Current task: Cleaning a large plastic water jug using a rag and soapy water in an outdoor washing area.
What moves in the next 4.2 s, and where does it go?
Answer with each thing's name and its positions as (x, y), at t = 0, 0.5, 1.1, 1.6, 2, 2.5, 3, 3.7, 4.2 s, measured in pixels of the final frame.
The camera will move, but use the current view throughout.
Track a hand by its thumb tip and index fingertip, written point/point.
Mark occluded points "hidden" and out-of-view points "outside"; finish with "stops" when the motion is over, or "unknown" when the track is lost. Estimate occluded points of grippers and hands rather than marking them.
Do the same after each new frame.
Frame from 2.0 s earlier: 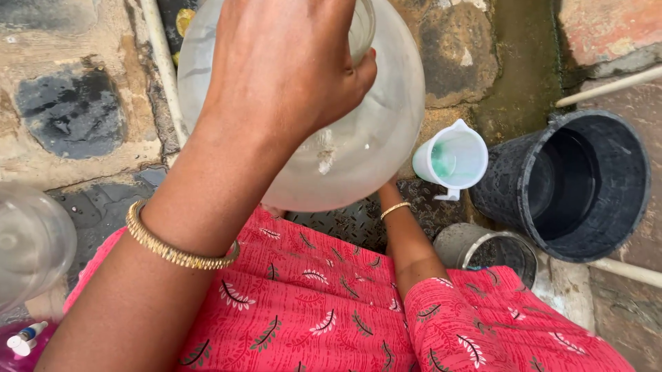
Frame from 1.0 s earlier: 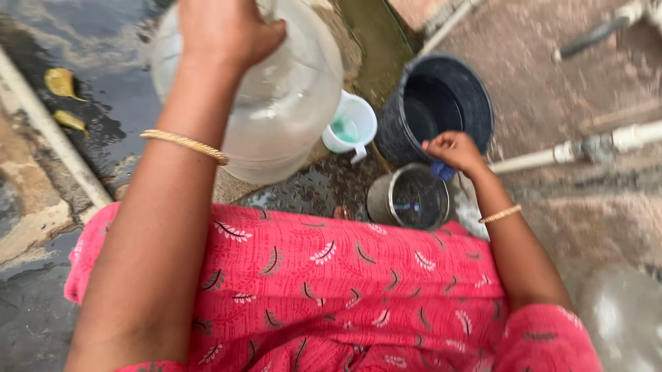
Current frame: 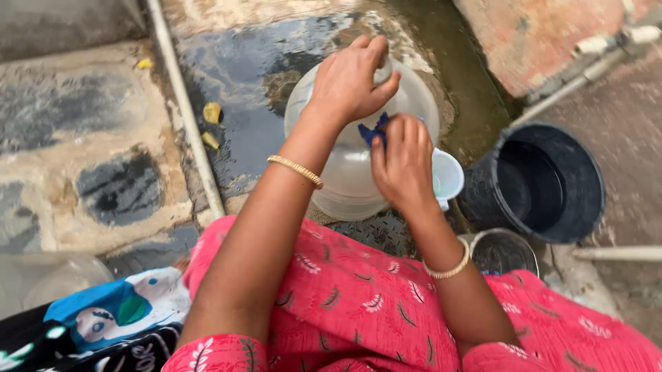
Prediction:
large clear plastic water jug: (357, 139) (372, 132) (383, 127) (371, 123) (369, 126) (380, 121) (375, 127) (383, 137) (380, 133)
small blue scrubbing rag: (376, 130) (403, 114) (397, 137) (393, 135) (393, 135) (360, 146) (410, 112) (418, 104) (423, 98)
left hand: (397, 75)/(379, 59) (408, 76)/(391, 55) (408, 70)/(389, 53) (407, 65)/(387, 49) (407, 65)/(387, 49) (411, 63)/(411, 49) (412, 60)/(409, 55) (421, 73)/(418, 65) (416, 73)/(417, 65)
right hand: (377, 140)/(385, 125) (386, 130)/(409, 98) (361, 145)/(397, 120) (368, 145)/(389, 118) (369, 147)/(389, 119) (351, 165)/(361, 135) (381, 125)/(405, 94) (364, 106)/(383, 76) (358, 119)/(408, 77)

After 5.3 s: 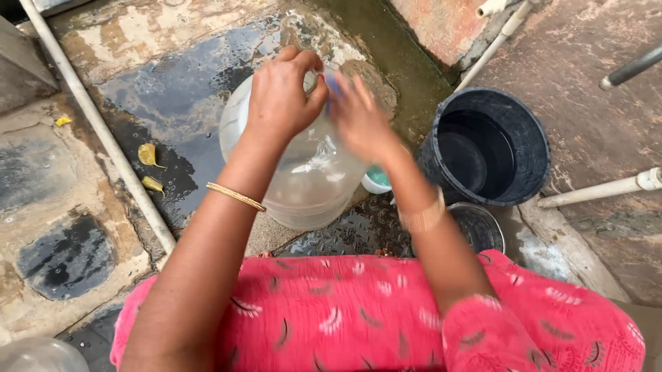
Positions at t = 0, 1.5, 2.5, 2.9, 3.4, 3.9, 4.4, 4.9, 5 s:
large clear plastic water jug: (298, 150) (230, 163) (229, 165) (233, 167) (233, 171) (231, 172) (225, 170) (223, 161) (219, 162)
small blue scrubbing rag: (333, 88) (259, 123) (290, 135) (284, 138) (342, 187) (300, 151) (275, 136) (264, 143) (298, 141)
left hand: (321, 82)/(316, 70) (169, 129)/(158, 126) (152, 131)/(132, 124) (170, 130)/(155, 122) (133, 134)/(115, 131) (119, 144)/(101, 144) (105, 141)/(86, 142) (126, 111)/(106, 111) (128, 115)/(108, 116)
right hand: (332, 114)/(329, 88) (266, 147)/(263, 114) (304, 145)/(293, 136) (298, 139)/(288, 121) (345, 172)/(327, 178) (313, 147)/(305, 139) (286, 146)/(287, 128) (272, 161)/(277, 127) (302, 157)/(303, 135)

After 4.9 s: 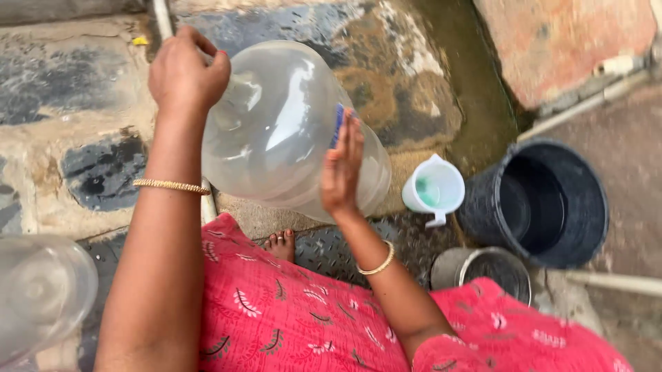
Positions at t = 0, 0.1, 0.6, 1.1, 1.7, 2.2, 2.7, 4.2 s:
large clear plastic water jug: (292, 132) (287, 131) (287, 124) (285, 126) (287, 128) (287, 124) (289, 118) (293, 124)
small blue scrubbing rag: (338, 127) (364, 136) (373, 136) (352, 116) (387, 169) (378, 155) (371, 145) (287, 119)
left hand: (223, 55)/(205, 49) (223, 59)/(205, 55) (243, 61)/(222, 51) (240, 63)/(231, 52) (244, 66)/(242, 56) (251, 62)/(249, 54) (248, 52)/(244, 47) (257, 59)/(254, 53)
right hand: (342, 148)/(354, 116) (364, 152)/(369, 131) (372, 154)/(378, 136) (375, 133)/(366, 105) (404, 168)/(392, 156) (388, 166)/(386, 147) (362, 166)/(377, 141) (275, 149)/(288, 116)

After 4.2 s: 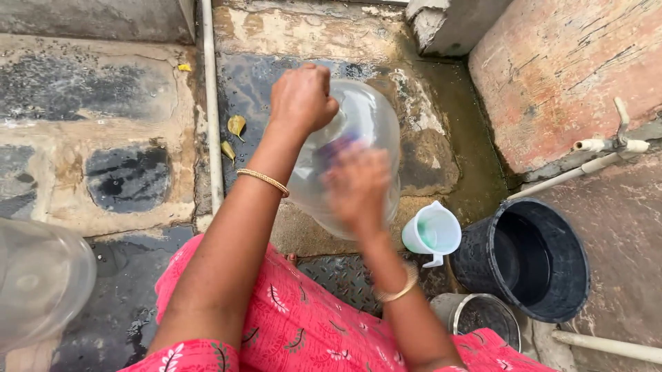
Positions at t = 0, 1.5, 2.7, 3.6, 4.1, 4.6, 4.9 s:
small blue scrubbing rag: (341, 151) (381, 184) hidden (405, 208) (407, 192) (407, 193) (392, 167)
left hand: (323, 99)/(321, 93) (309, 100)/(302, 95) (313, 105)/(305, 97) (306, 104)/(293, 92) (309, 106)/(286, 86) (309, 103)/(299, 92) (310, 107)/(300, 95)
right hand: (327, 174)/(342, 149) (355, 202)/(383, 173) (410, 196)/(405, 196) (419, 204)/(404, 200) (399, 201)/(411, 189) (396, 203)/(394, 191) (397, 178)/(394, 154)

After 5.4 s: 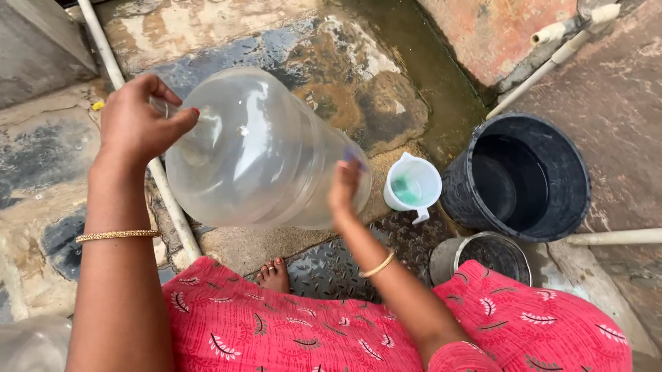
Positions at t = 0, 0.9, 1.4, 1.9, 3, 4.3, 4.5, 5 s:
large clear plastic water jug: (264, 152) (261, 143) (264, 145) (270, 147) (277, 145) (286, 157) (296, 157) (296, 159)
small blue scrubbing rag: (353, 160) (356, 172) (287, 202) (278, 176) (184, 161) (210, 159) (217, 145) (243, 167)
left hand: (195, 117)/(171, 107) (191, 106)/(171, 96) (193, 103)/(177, 96) (211, 106)/(191, 100) (235, 71)/(227, 72) (269, 86)/(267, 91) (277, 91)/(274, 94) (272, 87)/(269, 90)
right hand: (340, 166)/(351, 154) (341, 183)/(349, 175) (270, 250)/(287, 201) (268, 229)/(261, 177) (188, 204)/(186, 156) (211, 206)/(200, 165) (213, 201)/(205, 166) (246, 230)/(236, 212)

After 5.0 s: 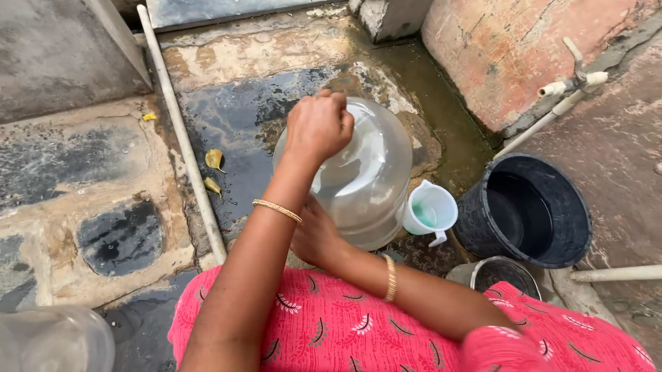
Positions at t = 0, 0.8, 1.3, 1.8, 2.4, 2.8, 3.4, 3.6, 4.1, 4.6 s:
large clear plastic water jug: (350, 170) (334, 160) (315, 163) (312, 161) (314, 160) (309, 156) (298, 159) (303, 166) (312, 155) (313, 158)
small blue scrubbing rag: (297, 175) (329, 209) (337, 190) (359, 188) (339, 166) (362, 186) (375, 213) (382, 215) (339, 165) (338, 188)
left hand: (340, 110)/(336, 113) (316, 101)/(300, 103) (252, 109)/(242, 114) (240, 117)/(231, 118) (249, 118)/(243, 117) (244, 113)/(239, 111) (219, 117)/(219, 116) (233, 105)/(217, 111) (255, 118)/(236, 107) (264, 117)/(244, 106)
right hand: (287, 235)/(279, 217) (314, 257)/(324, 211) (334, 221)/(343, 179) (353, 190)/(360, 175) (330, 177)/(355, 150) (355, 191)/(369, 177) (392, 195)/(382, 202) (393, 195)/(374, 197) (336, 187)/(348, 155) (326, 204)/(347, 177)

